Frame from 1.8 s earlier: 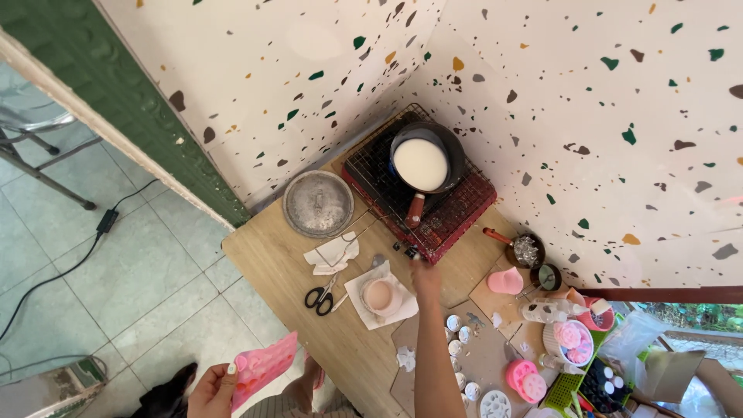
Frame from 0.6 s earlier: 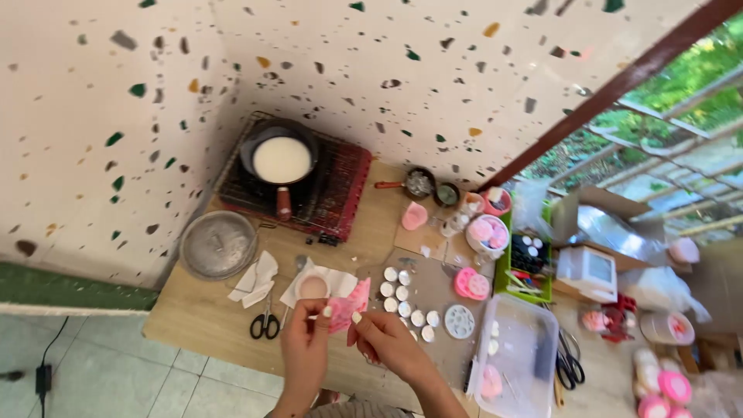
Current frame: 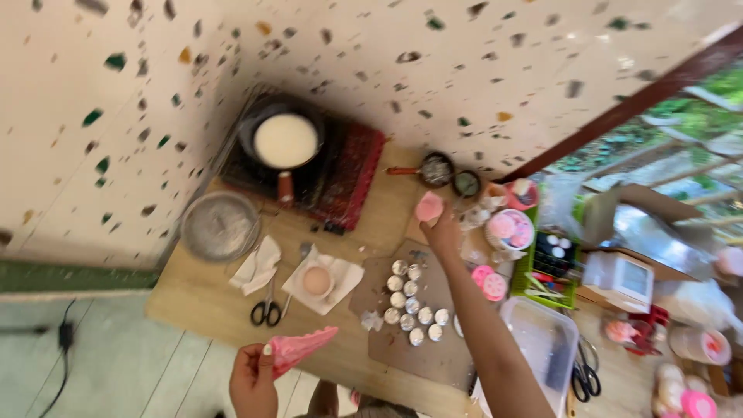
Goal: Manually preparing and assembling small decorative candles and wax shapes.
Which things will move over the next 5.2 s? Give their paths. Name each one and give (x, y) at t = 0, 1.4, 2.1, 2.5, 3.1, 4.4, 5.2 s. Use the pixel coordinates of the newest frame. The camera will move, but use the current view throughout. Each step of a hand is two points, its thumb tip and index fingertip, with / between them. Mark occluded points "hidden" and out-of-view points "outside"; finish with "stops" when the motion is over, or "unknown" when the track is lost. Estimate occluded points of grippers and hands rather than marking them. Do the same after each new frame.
pink silicone mini-heart mold: (297, 348) (456, 337) (645, 404) (636, 414) (619, 390) outside (696, 417)
handful of small pale pink wax hearts: hidden hidden hidden outside (619, 400) hidden hidden
left hand: (268, 353)/(269, 352) (451, 334)/(443, 333) (625, 402)/(623, 381) (624, 393)/(615, 373) (603, 374)/(598, 355) (688, 415)/(686, 402) (702, 411)/(691, 406)
right hand: (422, 224)/(444, 203) (464, 339)/(443, 358) (650, 414)/outside outside (625, 380)/(609, 373) outside outside

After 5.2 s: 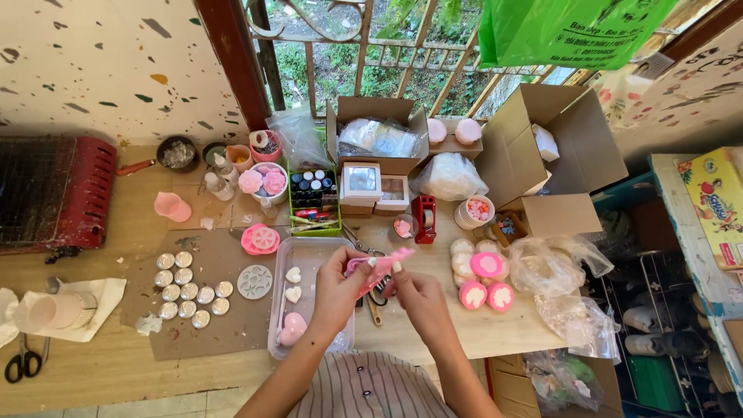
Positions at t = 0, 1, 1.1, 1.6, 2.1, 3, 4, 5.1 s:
handful of small pale pink wax hearts: hidden hidden hidden hidden hidden (400, 291) hidden (384, 297)
left hand: (372, 261)/(369, 262) (362, 250)/(358, 252) (361, 251)/(357, 252) (369, 259)/(364, 260) (361, 260)/(358, 261) (375, 271)/(376, 256) (369, 277)/(374, 271) (356, 258)/(356, 264)
right hand: (399, 265)/(394, 289) (372, 296)/(388, 274) (378, 292)/(390, 274) (404, 255)/(388, 284) (388, 276)/(381, 286) (377, 299)/(376, 285) (386, 269)/(379, 286) (387, 268)/(381, 273)

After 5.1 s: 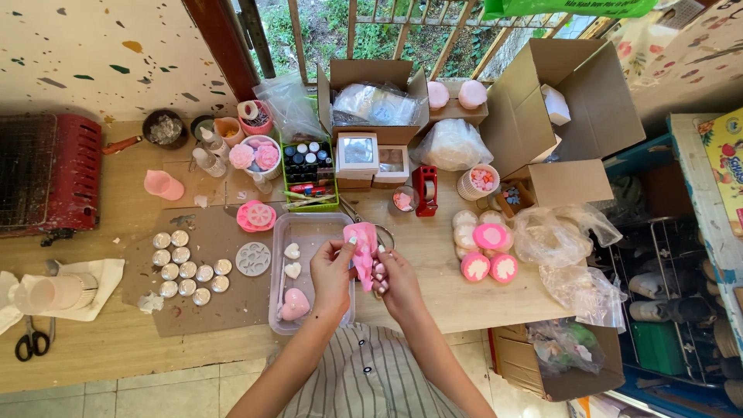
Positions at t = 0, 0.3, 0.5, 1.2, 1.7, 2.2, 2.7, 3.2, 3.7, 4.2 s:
pink silicone mini-heart mold: (362, 251) (364, 255) (378, 233) (402, 251) (364, 271) (372, 285) (439, 276) (508, 226) stops
handful of small pale pink wax hearts: (381, 279) (390, 274) (391, 274) (397, 273) (402, 272) (418, 277) (475, 267) (490, 200) (516, 218) (535, 212)
left hand: (350, 240)/(351, 247) (354, 242)/(352, 247) (367, 254)/(362, 252) (371, 262)/(364, 265) (351, 246)/(345, 252) (364, 253)/(360, 256) (391, 270)/(389, 267) (416, 254)/(419, 251) (502, 198)/(528, 188) (518, 188)/(551, 180)
right hand: (383, 250)/(377, 255) (393, 244)/(387, 259) (386, 244)/(381, 267) (391, 252)/(379, 274) (375, 280)/(374, 269) (389, 283)/(393, 267) (476, 244)/(469, 243) (491, 182)/(488, 187) (554, 194)/(514, 195) (557, 210)/(556, 186)

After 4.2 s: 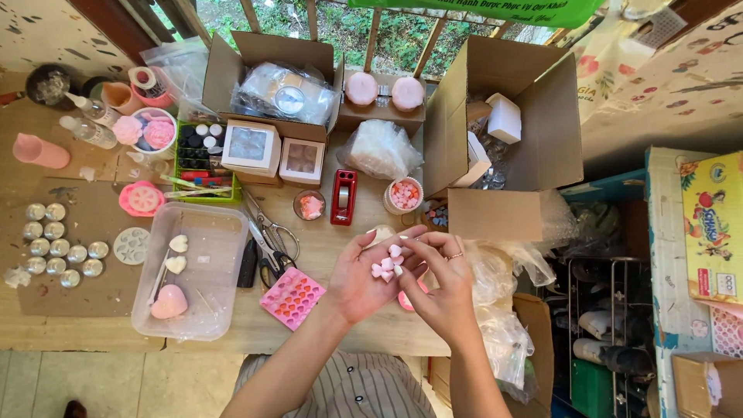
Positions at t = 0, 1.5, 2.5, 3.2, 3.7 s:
handful of small pale pink wax hearts: (388, 266) (383, 260) (381, 255) (381, 256) (360, 253)
left hand: (374, 234)/(420, 229) (362, 219)/(418, 220) (351, 213)/(417, 224) (346, 212)/(413, 222) (318, 219)/(373, 221)
right hand: (406, 271)/(405, 244) (399, 281)/(403, 262) (376, 278)/(379, 266) (379, 276)/(382, 254) (408, 203)/(416, 191)

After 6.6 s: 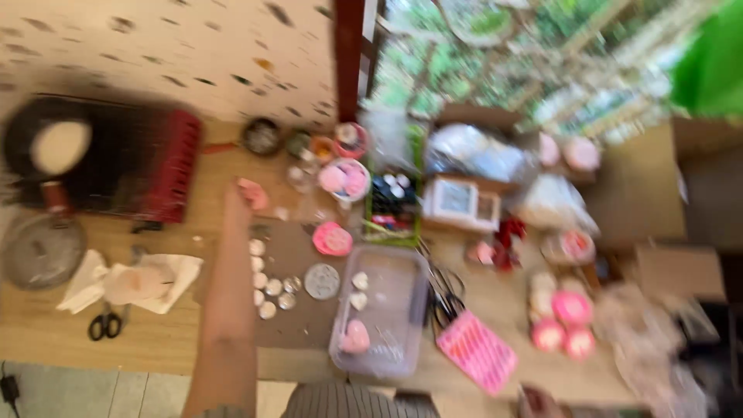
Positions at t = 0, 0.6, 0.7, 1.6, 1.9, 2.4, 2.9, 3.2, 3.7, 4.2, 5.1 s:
pink silicone mini-heart mold: (476, 352) (486, 349) (496, 349) (593, 325) (587, 344) (562, 333) (567, 329) (581, 307) (558, 318) (537, 328) (540, 317)
handful of small pink wax hearts: hidden hidden hidden hidden hidden (546, 343) (543, 347) (541, 350) (522, 346) (521, 348) (519, 360)
left hand: (236, 168)/(249, 177) (395, 287)/(392, 282) (440, 300)/(436, 289) (563, 311)/(561, 304) (556, 306)/(555, 301) (548, 298)/(544, 292) (543, 295)/(536, 290) (547, 294)/(540, 284) (544, 301)/(535, 291) (519, 282)/(506, 277) (490, 286)/(494, 282)

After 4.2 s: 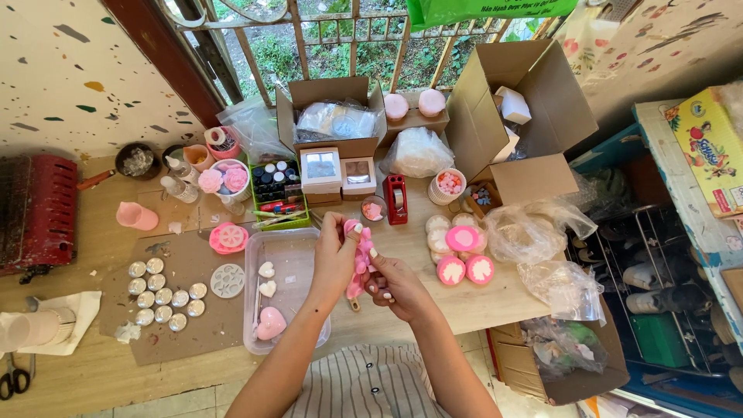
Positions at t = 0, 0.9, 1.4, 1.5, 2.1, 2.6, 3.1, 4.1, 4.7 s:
pink silicone mini-heart mold: (359, 255) (377, 250) (355, 245) (360, 252) (359, 242) (367, 243) (359, 254) (278, 258) (260, 293)
handful of small pink wax hearts: (381, 287) (386, 299) (388, 306) (385, 298) (375, 293) (376, 297) (376, 300) (393, 282) (462, 184)
left hand: (357, 226)/(349, 225) (347, 241)/(357, 238) (360, 251)/(361, 248) (362, 253)/(363, 250) (363, 252)/(352, 244) (363, 251)/(352, 240) (359, 252)/(348, 239) (278, 255)/(265, 248) (249, 291)/(233, 284)
right hand: (376, 249)/(368, 277) (387, 254)/(384, 257) (381, 273)/(370, 297) (379, 265)/(368, 287) (372, 257)/(362, 278) (374, 262)/(370, 293) (369, 268)/(367, 291) (400, 262)/(376, 254) (469, 173)/(459, 170)

